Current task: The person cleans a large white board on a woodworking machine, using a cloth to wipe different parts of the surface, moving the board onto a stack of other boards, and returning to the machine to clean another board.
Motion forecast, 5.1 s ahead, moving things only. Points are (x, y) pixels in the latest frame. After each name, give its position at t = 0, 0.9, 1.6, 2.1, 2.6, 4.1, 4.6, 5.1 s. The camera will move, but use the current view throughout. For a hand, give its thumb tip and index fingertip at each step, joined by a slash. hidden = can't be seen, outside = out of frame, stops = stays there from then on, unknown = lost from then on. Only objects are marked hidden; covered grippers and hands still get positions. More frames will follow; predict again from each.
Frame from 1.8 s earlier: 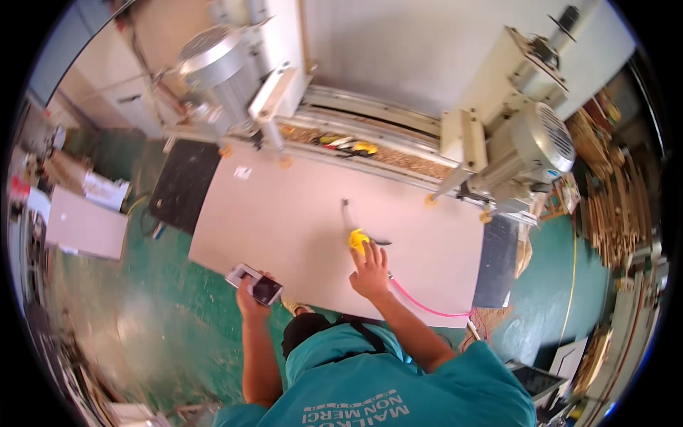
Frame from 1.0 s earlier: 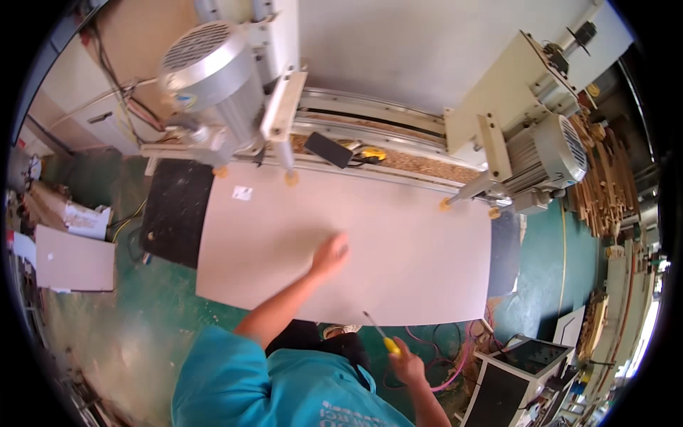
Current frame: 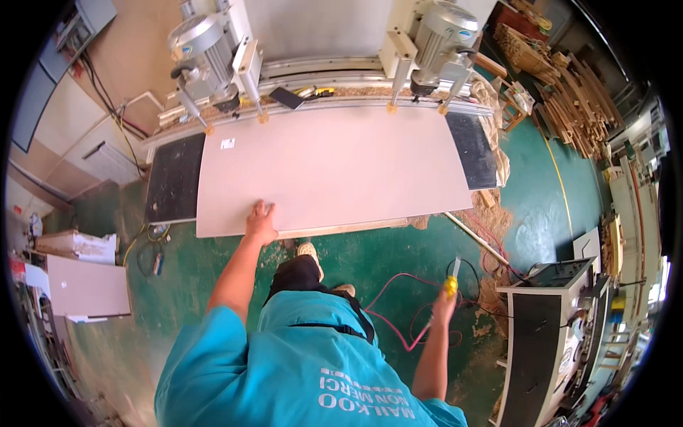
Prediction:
yellow air blow gun with pink hose: (450, 286) (349, 163) (349, 163) (349, 163) (349, 163) (349, 163) (406, 204) (434, 223)
yellow tape measure: (324, 92) (319, 96) (335, 137) (300, 136) (321, 117) (338, 86) stops
left hand: (274, 232)/(272, 204) (323, 102)/(313, 96) (341, 146)/(335, 139) (212, 163)/(214, 167) (204, 140)/(201, 141) (260, 224)/(254, 210) (258, 214)/(252, 198) (304, 229)/(297, 206)
right hand: (444, 288)/(449, 282) (357, 192)/(356, 174) (332, 140)/(332, 134) (305, 148)/(302, 141) (320, 122)/(323, 121) (342, 152)/(336, 134) (404, 215)/(411, 203) (429, 229)/(433, 221)

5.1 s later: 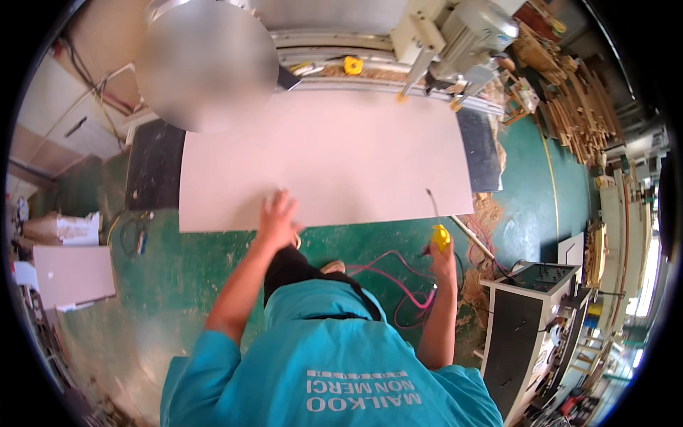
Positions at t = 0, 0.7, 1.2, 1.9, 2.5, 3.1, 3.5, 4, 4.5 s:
yellow air blow gun with pink hose: (441, 237) (464, 287) (508, 366) (501, 305) (383, 240) (278, 301) (373, 321) (506, 335) (486, 231)
long white board with small label: (329, 156) (329, 156) (329, 156) (329, 156) (312, 159) (308, 183) (305, 191) (333, 174) (332, 110)
left hand: (300, 226)/(294, 200) (319, 224)/(336, 187) (423, 128)/(438, 98) (257, 214)/(242, 195) (188, 231)/(180, 234) (194, 254)/(196, 254) (250, 272)/(242, 244) (235, 225)/(260, 203) (225, 82)/(243, 72)
right hand: (434, 241)/(438, 232) (459, 300)/(464, 284) (497, 368)/(506, 356) (493, 308)/(501, 304) (379, 247)/(378, 239) (281, 304)/(285, 296) (372, 326)/(375, 318) (491, 343)/(490, 329) (478, 228)/(473, 233)

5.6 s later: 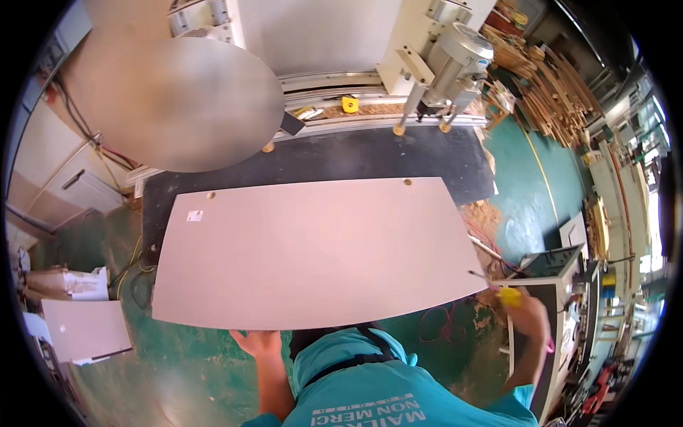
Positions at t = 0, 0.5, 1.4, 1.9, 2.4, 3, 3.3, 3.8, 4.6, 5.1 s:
yellow air blow gun with pink hose: (509, 297) (517, 209) hidden hidden hidden hidden hidden hidden hidden hidden
long white board with small label: (315, 254) (327, 253) (267, 270) (199, 368) (154, 412) (117, 424) (104, 416) hidden hidden hidden
left hand: (229, 323)/(242, 300) (246, 325)/(255, 315) (268, 339)/(276, 328) (244, 395)/(242, 379) outside/(199, 417) outside outside/(134, 418) (113, 414)/(108, 406) unknown
right hand: (507, 303)/(515, 297) (517, 221)/(520, 204) (368, 159)/(380, 158) (215, 266)/(226, 236) (89, 326)/(80, 310) unknown

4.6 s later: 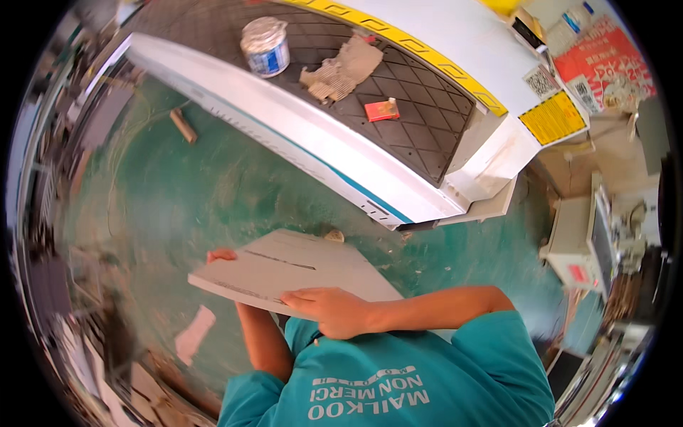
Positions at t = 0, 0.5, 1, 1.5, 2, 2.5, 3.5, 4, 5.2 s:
long white board with small label: (299, 272) (327, 184) (320, 148) (324, 140) (330, 123) (331, 158) (341, 177) (341, 177) hidden
white board with printed logos and round stickers: outside outside outside outside outside outside outside outside (483, 424)
left hand: (217, 268)/(222, 254) (235, 172)/(243, 183) (243, 137)/(250, 146) (243, 127)/(250, 137) (250, 107)/(256, 112) (257, 105)/(266, 105) (393, 260)/(390, 256) (483, 315)/(481, 309) (533, 391)/(536, 385)
right hand: (322, 320)/(286, 298) (309, 244)/(290, 215) (307, 198)/(288, 170) (311, 174)/(291, 148) (389, 192)/(396, 176) (396, 225)/(418, 213) (387, 371)/(391, 369) (396, 401)/(394, 401) outside

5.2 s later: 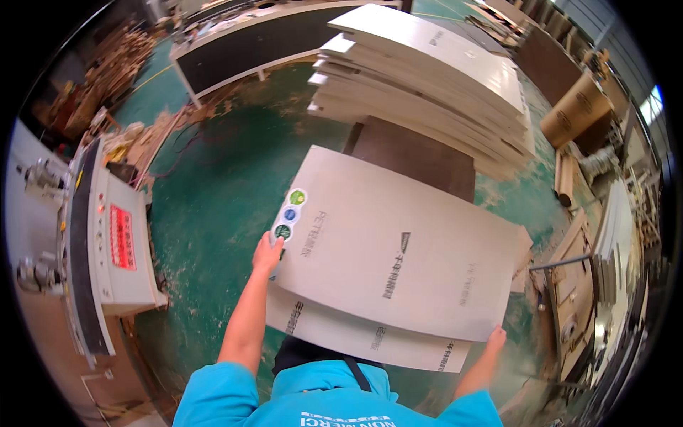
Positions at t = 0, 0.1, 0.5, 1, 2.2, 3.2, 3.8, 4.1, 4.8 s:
yellow air blow gun with pink hose: hidden hidden hidden (79, 178) (79, 178) (87, 172) (94, 150) (91, 165) (76, 221)
white board with printed logos and round stickers: (395, 248) (388, 252) (386, 251) (273, 252) (109, 244) (105, 249) (107, 242) (112, 243) (104, 240)
left hand: (278, 241)/(264, 235) (277, 231)/(262, 230) (271, 205)/(260, 215) (178, 253)/(186, 266) (106, 322)/(118, 330) (111, 231)/(118, 239) (114, 199)/(118, 205) (115, 217)/(119, 219) (114, 302)/(122, 305)
right hand: (498, 324)/(497, 330) (490, 336)/(486, 343) (486, 336)/(476, 343) (441, 247)/(433, 248) (114, 154)/(126, 152) (92, 169)/(90, 171) (101, 151)/(105, 147) (96, 166)/(100, 165) (85, 223)/(88, 220)

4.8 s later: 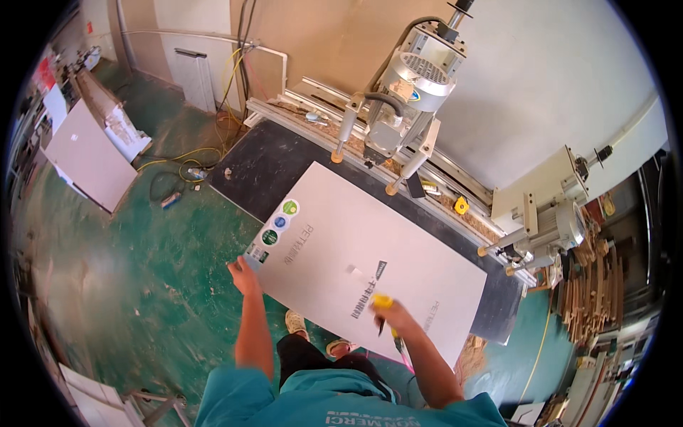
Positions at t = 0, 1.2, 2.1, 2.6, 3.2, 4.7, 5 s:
yellow air blow gun with pink hose: (383, 303) (305, 295) (375, 320) (374, 324) (279, 304) (221, 315) (219, 317)
small metal scraper blade: hidden hidden (480, 277) (482, 272) (401, 222) (324, 172) (315, 185)
left hand: (241, 257)/(236, 260) (304, 299)/(298, 295) (382, 325)/(372, 320) (381, 328)/(371, 324) (285, 308)/(277, 305) (230, 317)/(226, 318) (229, 320)/(226, 320)
right hand: (366, 316)/(368, 321) (571, 226)/(578, 223) (480, 281)/(481, 280) (483, 271)/(483, 270) (398, 222)/(400, 220) (325, 171)/(326, 170) (314, 192)/(312, 187)

